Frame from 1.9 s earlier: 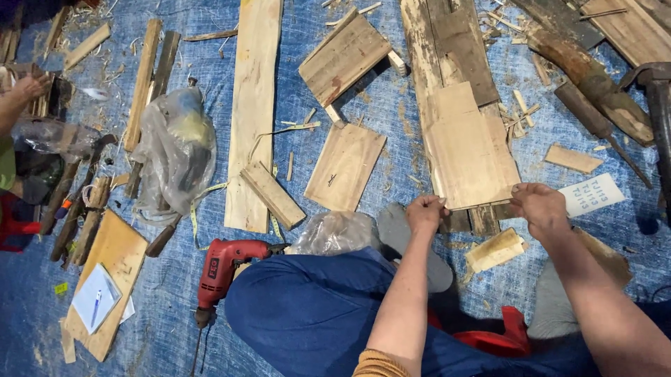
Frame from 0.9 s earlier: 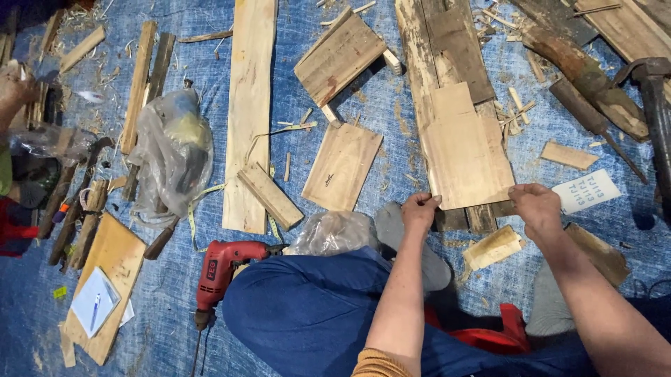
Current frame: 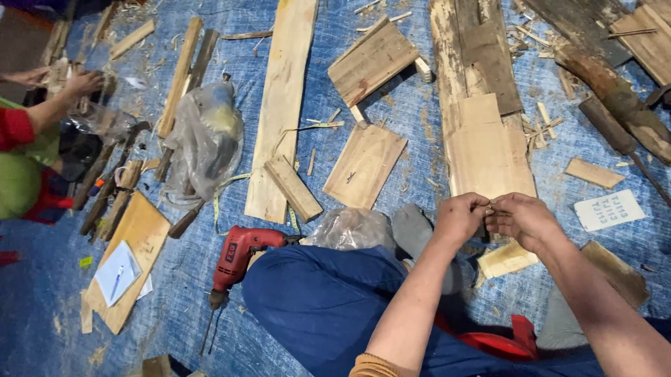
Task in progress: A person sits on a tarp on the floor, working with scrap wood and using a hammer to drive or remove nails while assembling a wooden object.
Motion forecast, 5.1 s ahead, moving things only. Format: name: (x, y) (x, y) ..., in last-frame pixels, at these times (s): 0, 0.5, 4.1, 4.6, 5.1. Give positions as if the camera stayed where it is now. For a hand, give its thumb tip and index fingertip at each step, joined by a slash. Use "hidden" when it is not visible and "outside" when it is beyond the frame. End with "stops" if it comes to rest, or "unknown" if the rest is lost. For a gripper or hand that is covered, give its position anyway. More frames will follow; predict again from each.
left hand: (480, 210)/(483, 204) (460, 188)/(466, 183) (354, 236)/(350, 228) (341, 243)/(335, 242) (341, 246)/(343, 241)
right hand: (497, 204)/(494, 205) (478, 204)/(477, 201) unknown

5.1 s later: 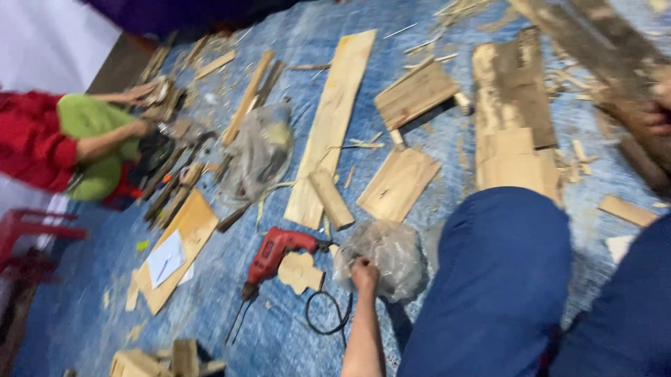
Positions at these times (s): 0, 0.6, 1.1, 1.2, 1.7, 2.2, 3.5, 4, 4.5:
thin dark notched board: (528, 108) (528, 108) (528, 108) (528, 108) (528, 108) (515, 98) (561, 94) stops
left hand: (368, 264)/(370, 260) (337, 240)/(338, 243) (377, 176)/(369, 132) (458, 201)/(460, 138) (457, 130)/(456, 102) (464, 117)/(464, 92) (455, 116)/(453, 94) (434, 117)/(431, 92) (438, 113)/(435, 90)

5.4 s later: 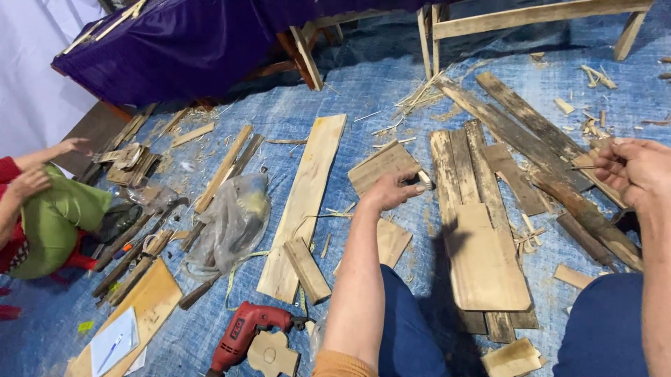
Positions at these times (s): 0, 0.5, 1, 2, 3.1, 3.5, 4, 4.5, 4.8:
pale wooden body with neck tab and cut corners: (486, 263) (486, 263) (486, 263) (487, 270) (487, 272) (490, 271) (486, 211) (470, 198) (470, 203)
left hand: (422, 192)/(415, 174) (421, 193)/(413, 177) (423, 195)/(413, 179) (466, 281)/(447, 283) (465, 282)/(456, 293) (468, 279)/(454, 292) (463, 231)/(454, 229) (440, 206)/(441, 207) (436, 207)/(439, 213)
right hand: (622, 141)/(619, 142) (616, 145)/(613, 147) (596, 154)/(596, 155) (501, 277)/(525, 273) (501, 276)/(515, 278) (502, 275)/(518, 271) (511, 222)/(514, 214) (502, 199)/(498, 193) (499, 198)/(497, 195)

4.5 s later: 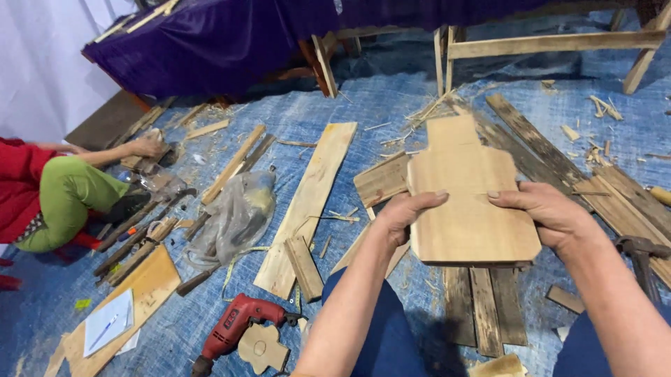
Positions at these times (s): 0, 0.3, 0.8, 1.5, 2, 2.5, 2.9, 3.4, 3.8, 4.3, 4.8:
pale wooden body with neck tab and cut corners: (470, 199) (467, 204) (470, 201) (473, 203) (474, 200) (476, 194) (477, 195) (477, 199) (478, 202) (479, 210) (484, 213)
left hand: (441, 199)/(441, 203) (437, 201)/(440, 209) (441, 200)/(442, 207) (445, 202)/(444, 207) (449, 202)/(447, 204) (455, 204)/(445, 192) (456, 204)/(448, 191) (453, 205)/(449, 200) (454, 206)/(451, 203) (455, 205)/(451, 215) (458, 207)/(452, 216)
right hand: (500, 201)/(497, 197) (497, 201)/(496, 199) (503, 201)/(501, 198) (505, 204)/(508, 199) (507, 206)/(504, 196) (510, 207)/(505, 185) (511, 209)/(507, 187) (510, 209)/(505, 196) (511, 211)/(506, 199) (511, 208)/(530, 206) (512, 211)/(522, 208)

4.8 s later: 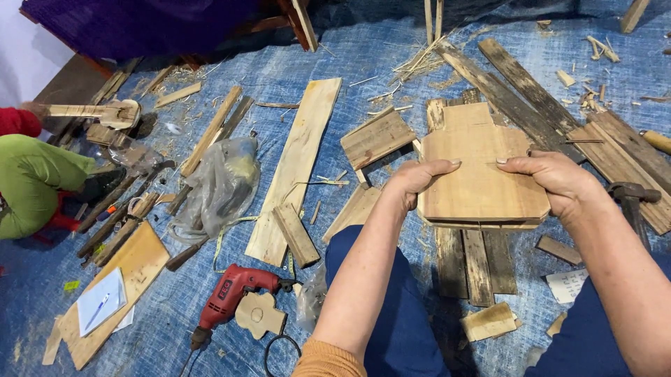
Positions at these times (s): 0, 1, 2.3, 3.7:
pale wooden body with neck tab and cut corners: (480, 171) (483, 172) (485, 170) (482, 244)
left hand: (453, 167)/(447, 176) (455, 167)/(448, 177) (457, 167)/(450, 174) (470, 250)/(456, 249)
right hand: (509, 166)/(518, 162) (511, 167)/(525, 163) (513, 168)/(513, 161) (492, 251)/(509, 233)

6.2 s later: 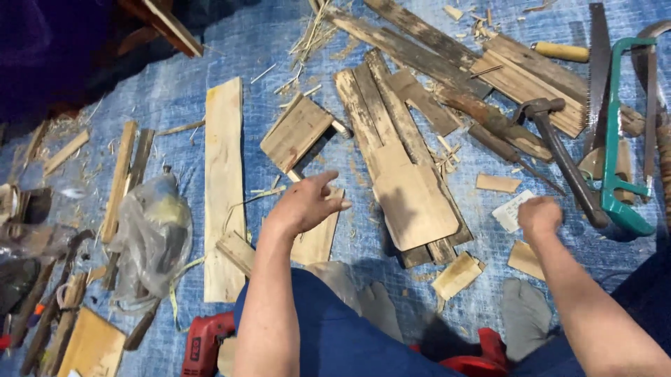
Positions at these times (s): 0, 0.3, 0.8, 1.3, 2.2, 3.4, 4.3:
small flat wood slat: (498, 183) (498, 183) (498, 183) (492, 178) (438, 199) (496, 173) (496, 173)
curved brown wood piece: (526, 261) (526, 261) (526, 261) (526, 261) (526, 261) (516, 260) (458, 250)
curved yellowish wood piece: (457, 275) (457, 275) (457, 275) (457, 275) (457, 275) (461, 290) (452, 290)
left hand: (343, 209)/(333, 177) (350, 203)/(338, 169) (344, 209)/(331, 177) (345, 207)/(332, 179) (382, 209)/(375, 190) (444, 298)/(440, 289) (426, 257)/(422, 259)
right hand: (533, 213)/(529, 210) (484, 230)/(487, 230) (503, 199)/(505, 193) (504, 189)/(504, 172) (456, 204)/(451, 199) (523, 251)/(529, 239) (483, 236)/(482, 236)

